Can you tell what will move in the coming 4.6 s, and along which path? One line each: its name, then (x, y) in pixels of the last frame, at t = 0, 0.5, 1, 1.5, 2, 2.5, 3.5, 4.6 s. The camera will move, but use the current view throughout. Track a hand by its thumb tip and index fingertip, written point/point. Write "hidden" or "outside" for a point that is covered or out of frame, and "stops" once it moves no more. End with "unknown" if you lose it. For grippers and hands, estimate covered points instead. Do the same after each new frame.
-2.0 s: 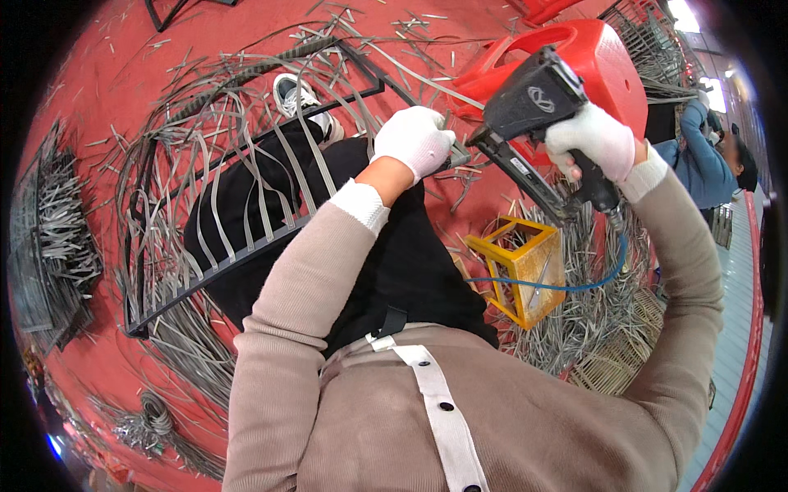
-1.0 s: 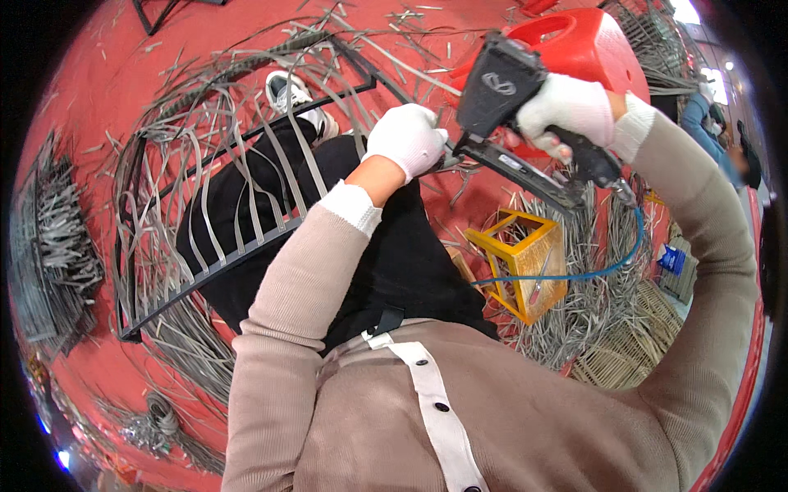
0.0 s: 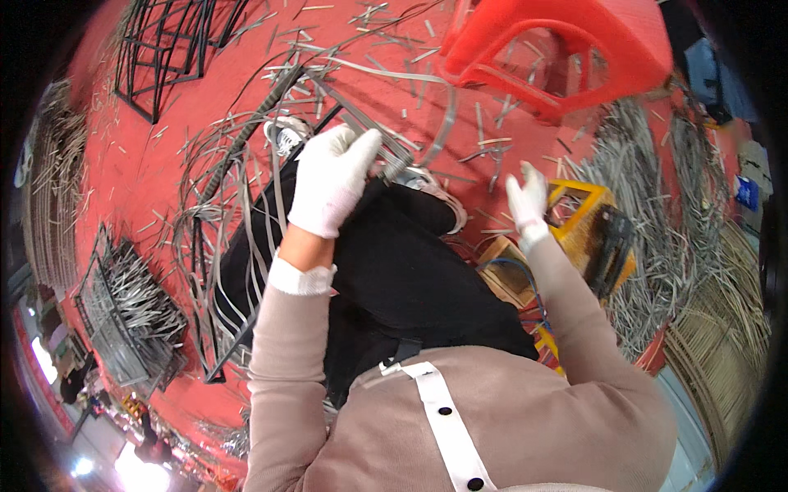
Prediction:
black metal frame with grey rattan strips: (271, 203) (267, 178) (247, 236) (235, 258) (235, 241) (191, 222) (154, 188) (199, 153)
metal scissors: (490, 151) (485, 141) (475, 120) (446, 127) (527, 240) hidden hidden hidden
left hand: (376, 133)/(374, 159) (389, 125)/(383, 148) (374, 119)/(368, 140) (368, 123)/(367, 131) (248, 304)/(238, 295) (134, 246)/(115, 230) (103, 297)/(114, 282) (91, 250)/(97, 238)
right hand: (513, 178)/(529, 165) (484, 173)/(493, 172) (515, 141)/(486, 88) (489, 140)/(455, 97) (509, 202)/(519, 178) (265, 13)/outside (138, 266)/(133, 266) (499, 162)/(499, 122)

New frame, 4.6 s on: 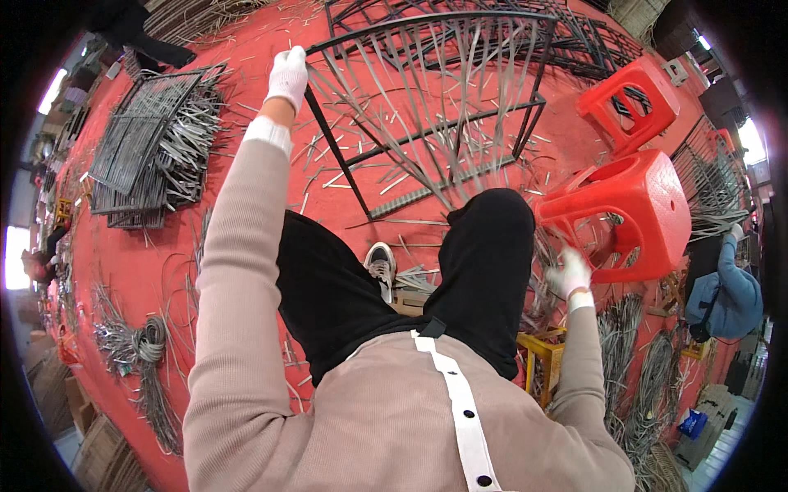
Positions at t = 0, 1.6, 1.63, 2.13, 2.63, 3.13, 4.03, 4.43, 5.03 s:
black metal frame with grey rattan strips: (425, 111) (505, 226) (505, 217) (491, 199) (404, 117) (394, 124) (474, 143) (464, 150) (479, 163)
short grey rattan strip: hidden (357, 292) (361, 292) (357, 235) (356, 185) (350, 190) (336, 204) (382, 128) (400, 125)
left hand: (302, 49)/(295, 53) (342, 229)/(338, 209) (348, 237)/(345, 207) (350, 239)/(381, 247) (304, 151)/(322, 159) (360, 136)/(340, 129) (321, 174)/(352, 181) outside (381, 111)/(385, 110)
right hand: (550, 273)/(563, 252) (461, 285)/(469, 258) (459, 278)/(467, 250) (431, 208)/(448, 180) (424, 182)/(428, 159) (441, 230)/(437, 217) (469, 87)/(446, 58) (393, 147)/(382, 131) (387, 99)/(390, 107)

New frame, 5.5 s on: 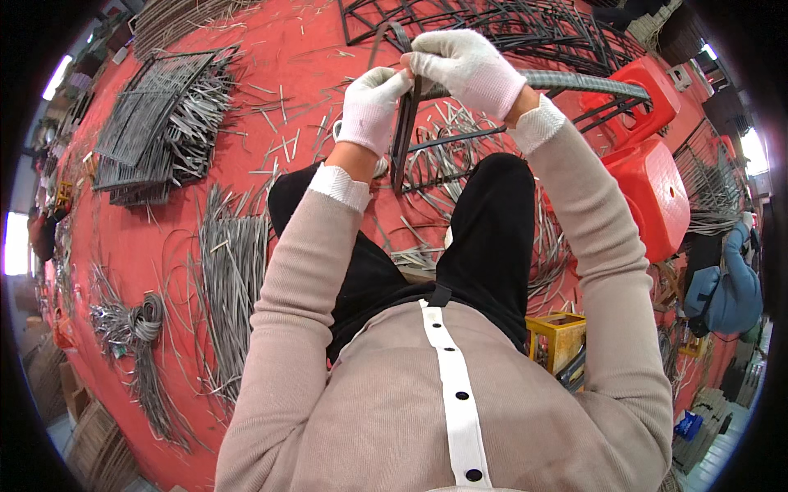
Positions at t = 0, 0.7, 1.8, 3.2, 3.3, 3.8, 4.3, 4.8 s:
black pneumatic staple gun: (571, 367) hidden (641, 253) (425, 181) (425, 175) (629, 352) hidden hidden
black metal frame with grey rattan strips: (492, 123) (531, 184) (514, 206) (516, 202) (516, 202) (515, 204) (516, 200) (430, 104)
short grey rattan strip: (412, 89) (435, 173) (438, 240) hidden hidden hidden hidden hidden
left hand: (405, 75)/(408, 76) (447, 196)/(441, 205) (409, 201)/(405, 205) (419, 201)/(417, 204) (417, 200)/(414, 203) (410, 179)/(410, 184) (440, 253)/(448, 210) (393, 89)/(370, 80)
right hand: (402, 58)/(408, 73) (598, 151)/(627, 161) (652, 264)/(650, 272) (423, 187)/(429, 190) (430, 181)/(438, 184) (620, 354)/(619, 353) (601, 253)/(594, 244) (480, 133)/(480, 142)

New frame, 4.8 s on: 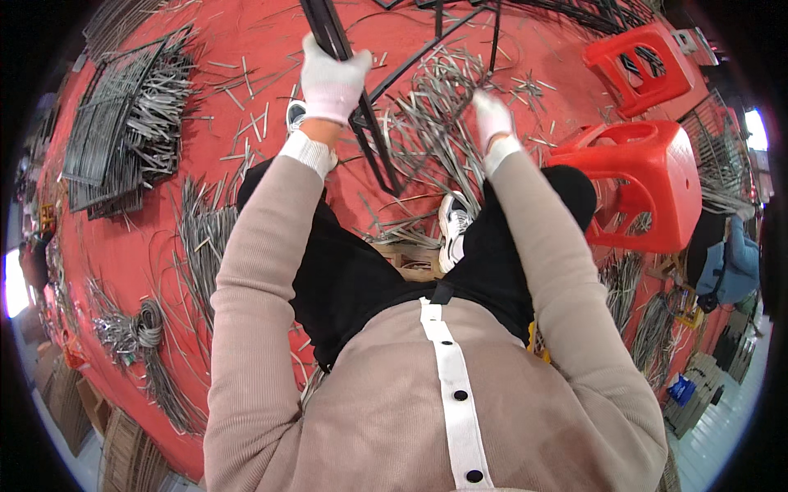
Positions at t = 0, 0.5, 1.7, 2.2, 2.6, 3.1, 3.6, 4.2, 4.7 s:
black metal frame with grey rattan strips: (412, 68) (398, 87) (448, 119) (452, 115) (457, 120) (451, 118) (448, 117) (444, 116) (441, 117)
long grey rattan strip: hidden hidden (386, 214) (378, 165) (430, 198) (473, 229) (501, 250) (400, 220) (443, 181)
left hand: (362, 58)/(332, 49) (286, 71)/(288, 81) (369, 198)/(366, 192) (395, 204)/(389, 194) (393, 195)/(389, 186) (384, 191)/(383, 183) (395, 196)/(394, 189) (382, 205)/(386, 189) (398, 199)/(392, 192)
right hand: (474, 97)/(474, 106) (513, 114)/(496, 124) (390, 221)/(390, 234) (391, 159)/(395, 159) (399, 201)/(398, 194) (430, 235)/(422, 212) (585, 319)/(581, 323) (406, 213)/(404, 234) (416, 201)/(412, 199)

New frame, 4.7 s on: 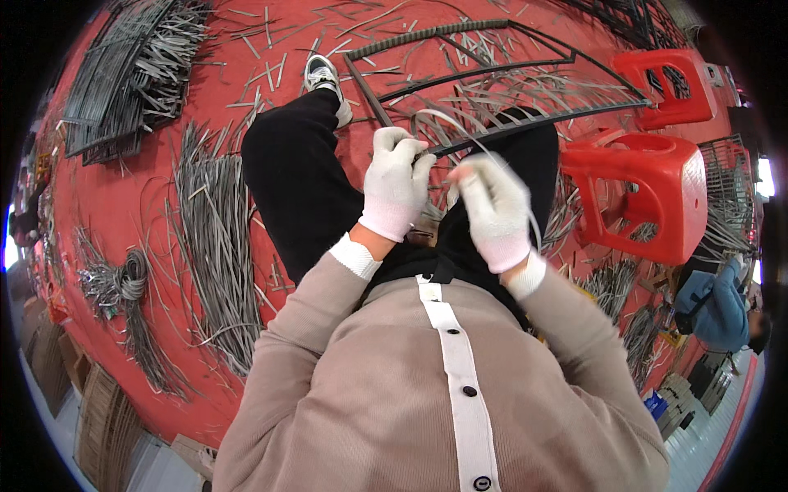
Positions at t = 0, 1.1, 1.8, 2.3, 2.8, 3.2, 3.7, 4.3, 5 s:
black metal frame with grey rattan strips: (486, 84) (477, 89) (481, 89) (489, 93) (474, 75) (470, 7) (504, 76) (525, 76) (503, 164)
long grey rattan strip: (480, 145) (509, 249) (431, 255) (311, 190) (373, 92) (386, 127) (489, 172) (394, 148) (400, 167)
left hand: (428, 157)/(423, 149) (426, 164)/(428, 151) (430, 161)/(420, 150) (361, 109)/(369, 121) (387, 45)/(379, 48) outside (369, 99)/(361, 80) (360, 30)/(363, 27) (377, 185)/(371, 187)
right hand: (449, 161)/(445, 158) (457, 161)/(458, 155) (446, 145)/(442, 138) (440, 159)/(448, 162) (469, 176)/(477, 180) (464, 137)/(462, 140) (462, 94)/(466, 78) (384, 7)/(381, 10) (375, 122)/(379, 128)

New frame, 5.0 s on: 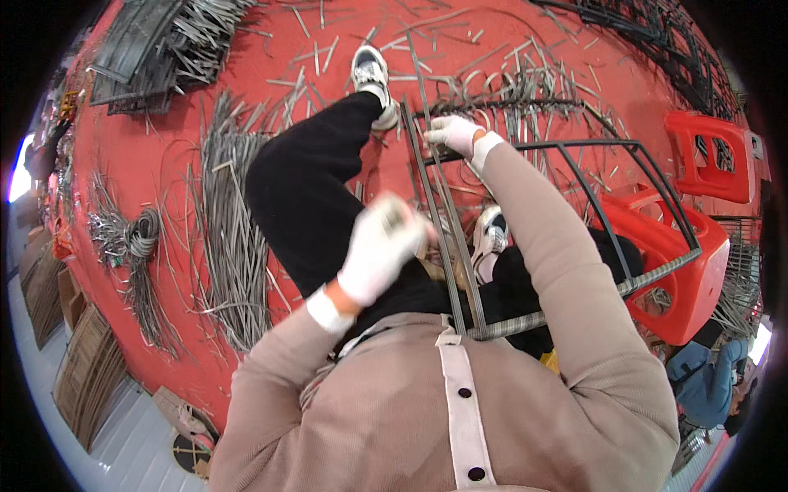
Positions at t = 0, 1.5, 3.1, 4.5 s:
black metal frame with grey rattan strips: (542, 209) (541, 217) (530, 231) (541, 231)
long grey rattan strip: (441, 197) (455, 223) (450, 251) (474, 257)
left hand: (417, 224)/(411, 225) (435, 158)/(430, 156) (446, 170)/(436, 168) (449, 153)/(443, 157)
right hand: (421, 136)/(425, 141) (441, 124)/(439, 134) (623, 157)/(607, 156) (560, 175)/(569, 187)

